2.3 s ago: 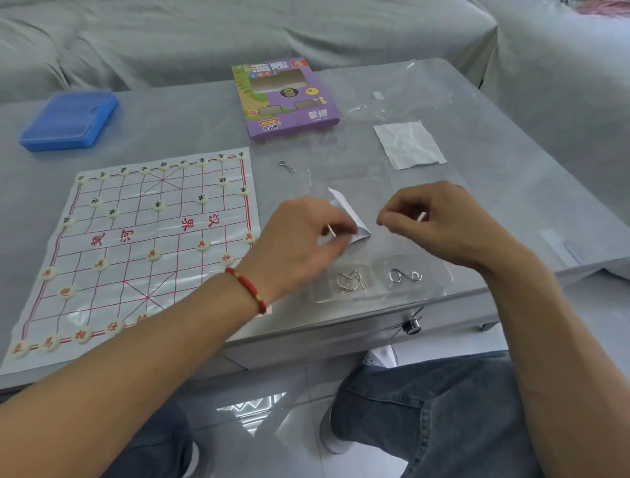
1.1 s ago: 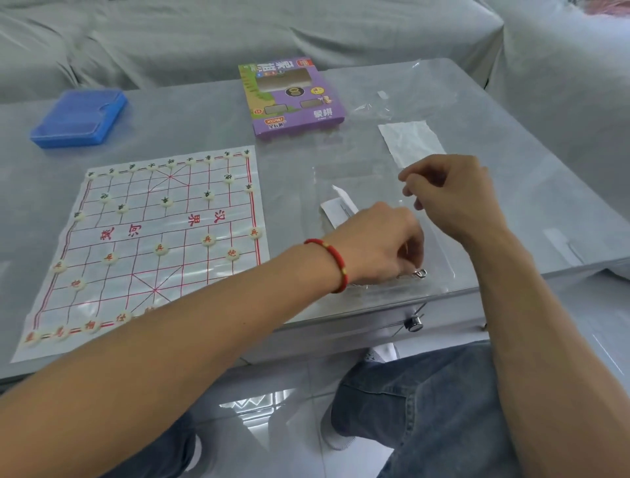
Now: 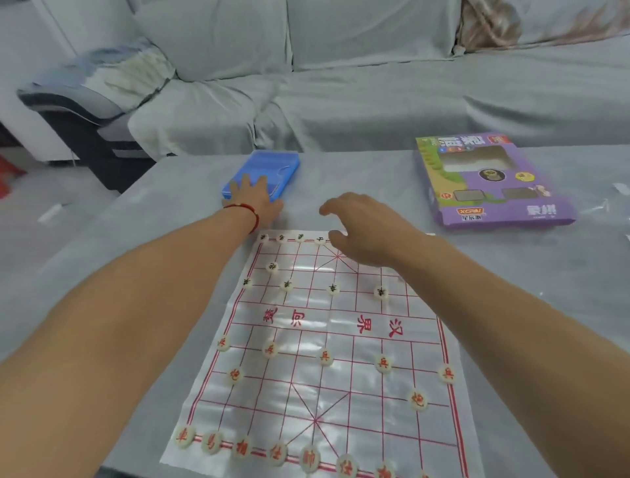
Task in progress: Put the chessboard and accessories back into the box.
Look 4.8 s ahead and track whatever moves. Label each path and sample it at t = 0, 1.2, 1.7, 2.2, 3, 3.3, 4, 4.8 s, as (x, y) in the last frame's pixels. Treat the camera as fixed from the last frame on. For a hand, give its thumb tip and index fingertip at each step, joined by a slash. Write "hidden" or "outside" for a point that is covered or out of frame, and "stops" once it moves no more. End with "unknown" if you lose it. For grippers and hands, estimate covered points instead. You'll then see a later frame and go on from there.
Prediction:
blue plastic case: (264, 174) (517, 269) (618, 333) outside outside outside (564, 211) outside
clear plastic tray: outside outside outside outside outside outside (620, 250) outside
left hand: (279, 201)/(262, 182) (479, 388)/(426, 249) (566, 443)/(511, 304) (624, 423)/(602, 366) (626, 453)/(606, 380) (608, 403)/(577, 325) (498, 223)/(451, 195) (464, 220)/(480, 198)
right hand: (333, 230)/(322, 208) (553, 295)/(509, 284) (624, 363)/(583, 340) outside outside outside outside outside

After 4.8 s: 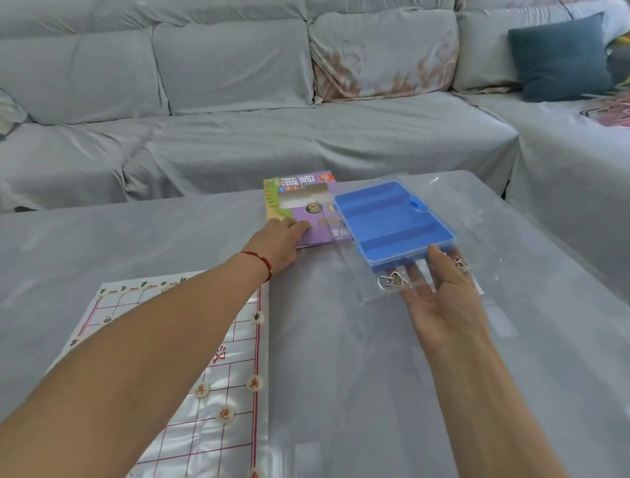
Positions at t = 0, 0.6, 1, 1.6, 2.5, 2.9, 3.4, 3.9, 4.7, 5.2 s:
blue plastic case: (392, 222) (309, 213) outside outside outside outside outside outside hidden hidden
purple cardboard chess box: (303, 206) (140, 190) outside outside outside outside outside outside outside hidden
clear plastic tray: (399, 241) (320, 234) (49, 359) (13, 441) (30, 420) (10, 440) outside outside hidden hidden
small metal puzzle piece: (459, 263) (369, 262) (48, 383) (7, 467) hidden hidden hidden hidden hidden hidden
left hand: (291, 247)/(304, 227) (102, 181)/(112, 177) outside outside outside outside outside outside outside outside
right hand: (425, 246)/(432, 233) (364, 240)/(373, 235) (100, 324)/(90, 323) (56, 397)/(57, 397) (69, 382)/(84, 369) (50, 399)/(57, 389) outside outside outside outside

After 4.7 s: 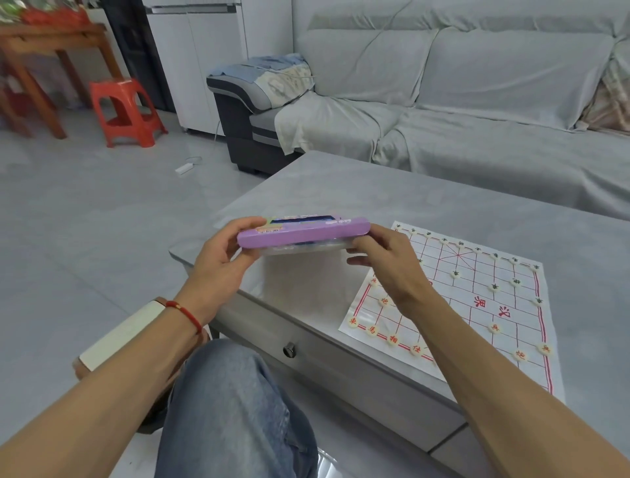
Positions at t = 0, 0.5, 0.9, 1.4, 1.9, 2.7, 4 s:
purple cardboard chess box: (303, 234) (312, 234) (314, 231) (320, 237) (319, 236) (317, 238) (311, 244)
left hand: (261, 247)/(265, 222) (264, 243)/(274, 219) (265, 246)/(278, 216) (267, 257)/(283, 226) (266, 250)/(281, 219) (268, 251)/(282, 221) (269, 254)/(264, 228)
right hand: (354, 234)/(342, 221) (351, 236)/(356, 212) (353, 236)/(364, 206) (358, 242)/(370, 202) (360, 243)/(370, 206) (359, 251)/(370, 212) (357, 248)/(370, 220)

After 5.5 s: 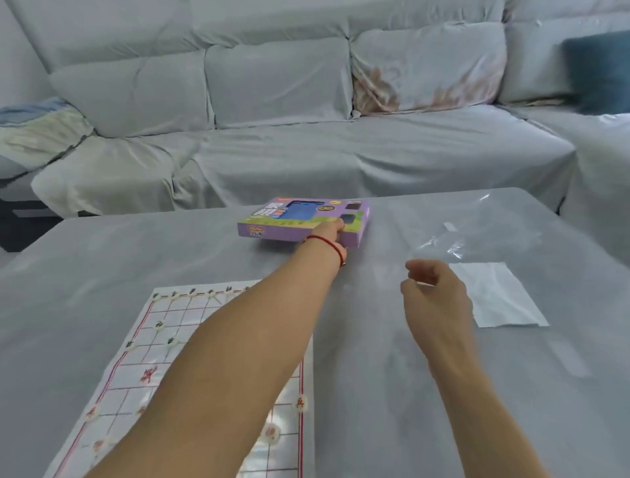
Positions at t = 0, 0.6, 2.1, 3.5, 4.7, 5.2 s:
blue plastic case: (298, 210) (323, 206) (375, 210) (375, 210) hidden hidden
purple cardboard chess box: (305, 219) (328, 215) (379, 222) (362, 224) hidden hidden
white tissue: (497, 294) (497, 294) (497, 294) (350, 281) outside outside
clear plastic wrapper: (458, 229) (458, 229) (519, 230) (358, 324) outside outside
left hand: (344, 226)/(339, 225) (356, 236)/(359, 232) (359, 256)/(350, 236) (342, 290)/(357, 291) outside outside
right hand: (415, 283)/(411, 262) (426, 274)/(428, 254) (425, 243)/(435, 238) (367, 315)/(360, 309) outside outside

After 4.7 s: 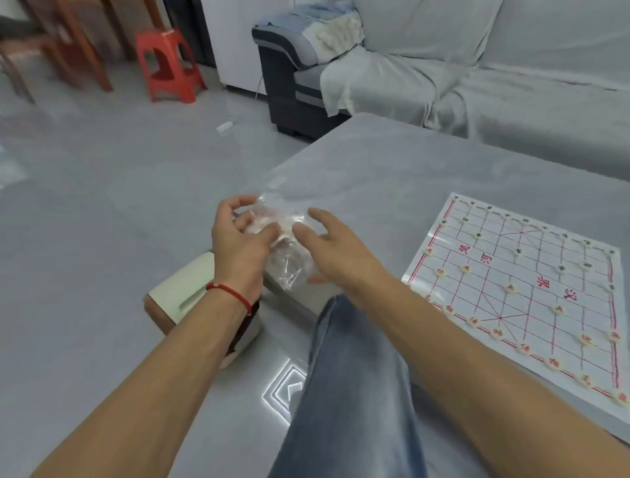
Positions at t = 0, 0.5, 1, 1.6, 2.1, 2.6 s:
white tissue: (283, 237) (246, 299) (241, 299) (211, 306) (202, 314) (211, 307)
clear plastic wrapper: (281, 244) (249, 295) (244, 294) (213, 301) (205, 307) (214, 301)
cream trash bin swing lid: (187, 287) (192, 283) (206, 276) (203, 269) stops
left hand: (281, 233)/(262, 202) (203, 294)/(200, 279) (209, 306)/(193, 273) (203, 289)/(194, 268) (205, 291)/(193, 270) (203, 295)/(194, 269)
right hand: (297, 223)/(308, 209) (255, 294)/(254, 279) (250, 294)/(257, 282) (217, 298)/(226, 290) (216, 331)/(218, 297) (219, 309)/(224, 291)

